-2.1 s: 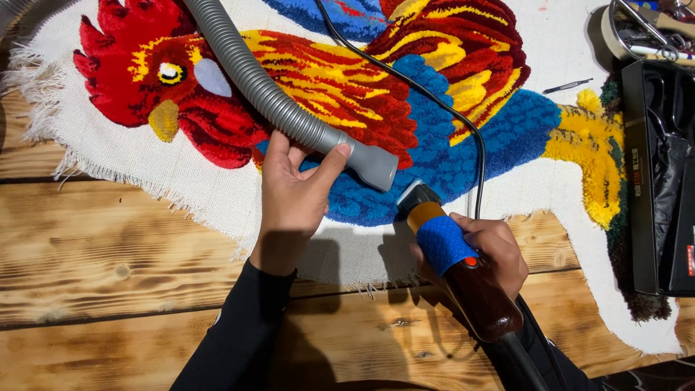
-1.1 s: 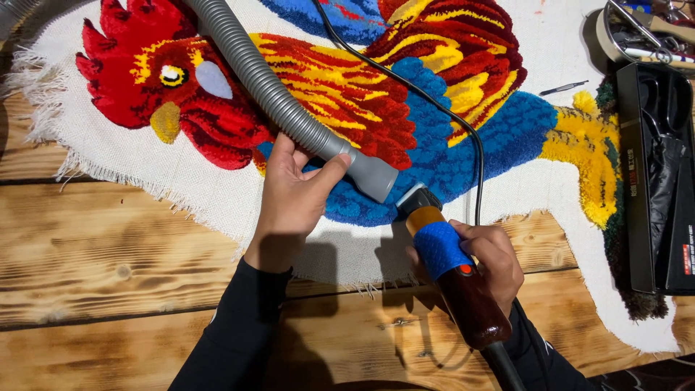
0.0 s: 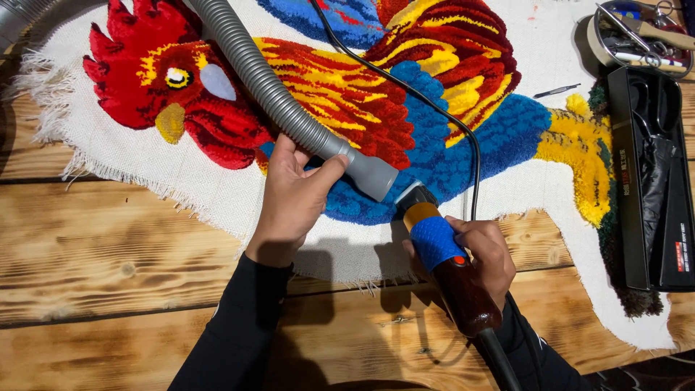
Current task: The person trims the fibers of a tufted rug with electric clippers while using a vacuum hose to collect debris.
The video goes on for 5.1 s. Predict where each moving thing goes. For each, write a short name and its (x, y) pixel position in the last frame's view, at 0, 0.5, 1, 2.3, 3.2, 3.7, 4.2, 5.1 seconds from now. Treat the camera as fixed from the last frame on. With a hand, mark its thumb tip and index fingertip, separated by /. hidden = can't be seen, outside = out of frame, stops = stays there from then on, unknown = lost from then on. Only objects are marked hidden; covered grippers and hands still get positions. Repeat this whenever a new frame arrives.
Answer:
electric clippers with blue grip: (448, 263) (454, 263) (449, 257) (463, 239) (464, 234) (473, 225) (469, 222) (476, 214)
left hand: (344, 157)/(329, 125) (344, 155)/(329, 124) (343, 154)/(326, 122) (337, 147)/(319, 123) (338, 145)/(319, 118) (337, 144)/(318, 116) (334, 143)/(315, 117) (332, 141)/(311, 116)
right hand: (406, 248)/(460, 235) (410, 246)/(468, 231) (405, 242)/(460, 227) (416, 233)/(473, 211) (417, 228)/(475, 205) (427, 226)/(482, 194) (425, 226)/(476, 193) (433, 220)/(486, 184)

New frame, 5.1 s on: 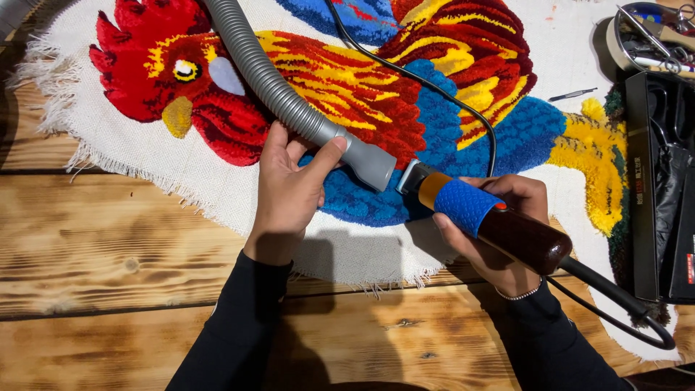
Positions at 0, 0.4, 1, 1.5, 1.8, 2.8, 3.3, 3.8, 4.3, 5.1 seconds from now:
gray ribbed vacuum hose: (281, 99) (278, 97) (297, 112) (286, 110) (290, 113) (279, 109) stops
electric clippers with blue grip: (483, 217) (479, 219) (532, 209) (516, 229) (512, 227) (503, 229) (497, 228) (499, 228) (493, 226) (493, 228)
left hand: (340, 141)/(320, 115) (336, 138)/(317, 115) (369, 160)/(343, 126) (356, 154)/(329, 127) (357, 158)/(333, 132) (337, 145)/(319, 116) (337, 144)/(318, 116) (334, 146)/(315, 117) (332, 144)/(313, 111) (334, 141)/(315, 110)
right hand: (439, 222)/(493, 187) (434, 226)/(489, 188) (482, 205)/(546, 186) (469, 232)/(523, 200) (468, 236)/(507, 198) (467, 243)/(496, 203) (461, 243)/(489, 204) (464, 243)/(492, 204) (457, 242)/(485, 203) (452, 239)/(487, 199)

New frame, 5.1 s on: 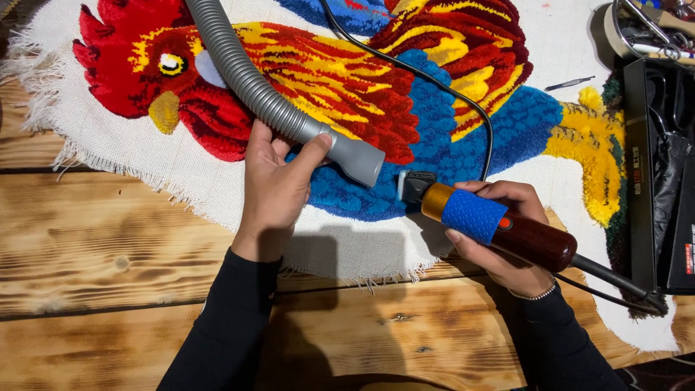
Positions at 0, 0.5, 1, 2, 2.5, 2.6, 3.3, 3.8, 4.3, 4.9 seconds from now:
gray ribbed vacuum hose: (266, 102) (265, 103) (268, 104) (275, 118) (277, 115) (276, 114) (276, 113) (276, 114) (265, 116) (262, 110)
electric clippers with blue grip: (490, 223) (492, 223) (491, 221) (489, 218) (486, 221) (488, 219) (486, 224) (480, 224) (510, 221) (482, 221)
left hand: (326, 137)/(307, 105) (323, 138)/(305, 109) (327, 138)/(306, 105) (337, 161)/(315, 126) (338, 158)/(316, 122) (338, 158)/(317, 124) (337, 157)/(316, 124) (338, 159)/(315, 123) (338, 162)/(312, 133) (326, 152)/(298, 114)
right hand: (449, 234)/(484, 194) (449, 234)/(486, 194) (448, 231)/(486, 191) (454, 230)/(483, 196) (449, 234)/(476, 197) (451, 233)/(479, 196) (449, 238)/(476, 200) (443, 240)/(468, 199) (468, 227)/(510, 192) (444, 236)/(477, 193)

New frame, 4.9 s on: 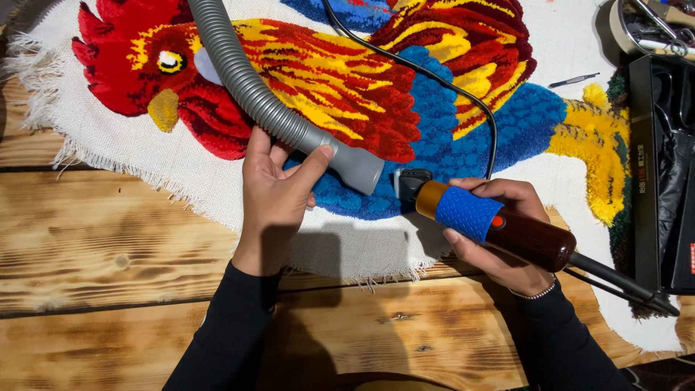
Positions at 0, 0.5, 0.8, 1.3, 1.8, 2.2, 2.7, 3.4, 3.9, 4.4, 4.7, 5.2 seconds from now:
gray ribbed vacuum hose: (263, 105) (261, 104) (259, 103) (258, 103) (258, 102) (257, 102) (279, 115) (263, 111) (258, 109) stops
electric clippers with blue grip: (485, 220) (488, 218) (485, 217) (487, 218) (479, 221) (484, 220) (520, 208) (486, 230) (486, 229) (479, 232) stops
left hand: (327, 149)/(299, 110) (326, 147)/(299, 110) (324, 146)/(296, 110) (323, 146)/(297, 111) (321, 144)/(293, 110) (321, 144)/(293, 110) (355, 167)/(331, 137) (331, 152)/(307, 119) (327, 151)/(301, 118) stops
right hand: (446, 234)/(481, 192) (454, 233)/(484, 190) (452, 234)/(480, 191) (453, 234)/(481, 191) (448, 238)/(474, 195) (453, 237)/(480, 194) (483, 222)/(521, 185) (443, 236)/(489, 200) (445, 236)/(487, 201) (440, 241)/(483, 204) stops

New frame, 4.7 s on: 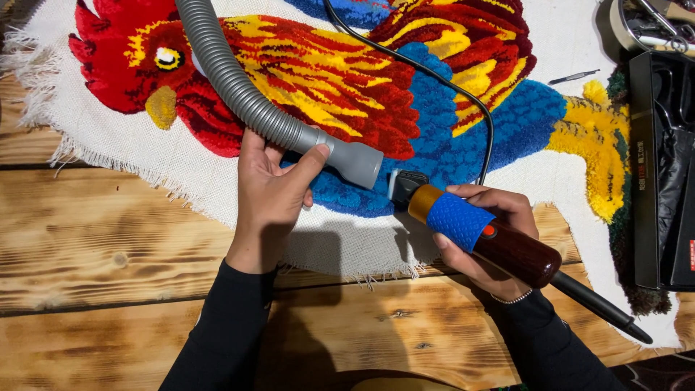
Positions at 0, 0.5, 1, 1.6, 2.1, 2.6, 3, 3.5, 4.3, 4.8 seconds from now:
gray ribbed vacuum hose: (253, 106) (252, 106) (243, 105) (246, 100) (247, 110) (213, 108) stops
electric clippers with blue grip: (475, 229) (476, 226) (475, 226) (469, 224) (513, 190) (470, 198) (469, 195) (468, 193) (467, 186) (459, 184)
left hand: (323, 147)/(295, 114) (322, 148)/(296, 118) (312, 142)/(283, 114) (308, 139)/(281, 106) (321, 158)/(295, 127) (295, 160)/(271, 132) (296, 160)/(271, 129) (292, 159)/(269, 130) (291, 158)/(266, 130) (288, 157)/(263, 128)
right hand: (437, 239)/(478, 201) (437, 236)/(478, 200) (435, 236)/(478, 199) (431, 238)/(470, 198) (470, 202)/(510, 167) (431, 211)/(463, 171) (429, 209)/(460, 170) (428, 210)/(457, 167) (432, 207)/(454, 161) (427, 207)/(448, 162)

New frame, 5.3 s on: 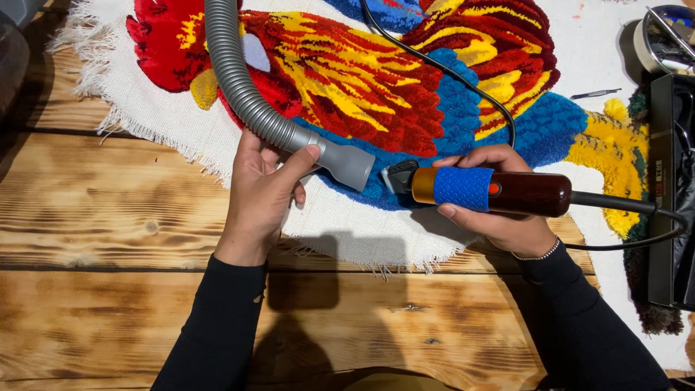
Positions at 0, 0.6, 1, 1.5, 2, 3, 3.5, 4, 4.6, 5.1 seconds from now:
gray ribbed vacuum hose: (247, 100) (242, 99) (245, 101) (260, 110) (279, 108) stops
electric clippers with blue grip: (477, 189) (472, 195) (483, 190) (525, 190) (510, 205) (497, 202) (498, 200) (499, 195) (495, 190) (485, 194)
left hand: (314, 150)/(291, 119) (309, 145)/(287, 112) (313, 148)/(290, 117) (335, 161)/(313, 136) (345, 161)/(322, 127) (343, 157)/(322, 129) (342, 157)/(320, 128) (341, 156)/(319, 128) (340, 155)/(318, 122) (340, 154)/(318, 121)
right hand: (441, 211)/(465, 167) (438, 216)/(459, 173) (447, 212)/(472, 166) (493, 200)/(519, 163) (476, 213)/(500, 188) (465, 207)/(487, 185) (465, 209)/(488, 185) (464, 206)/(489, 177) (457, 208)/(480, 172) (445, 217)/(469, 177)

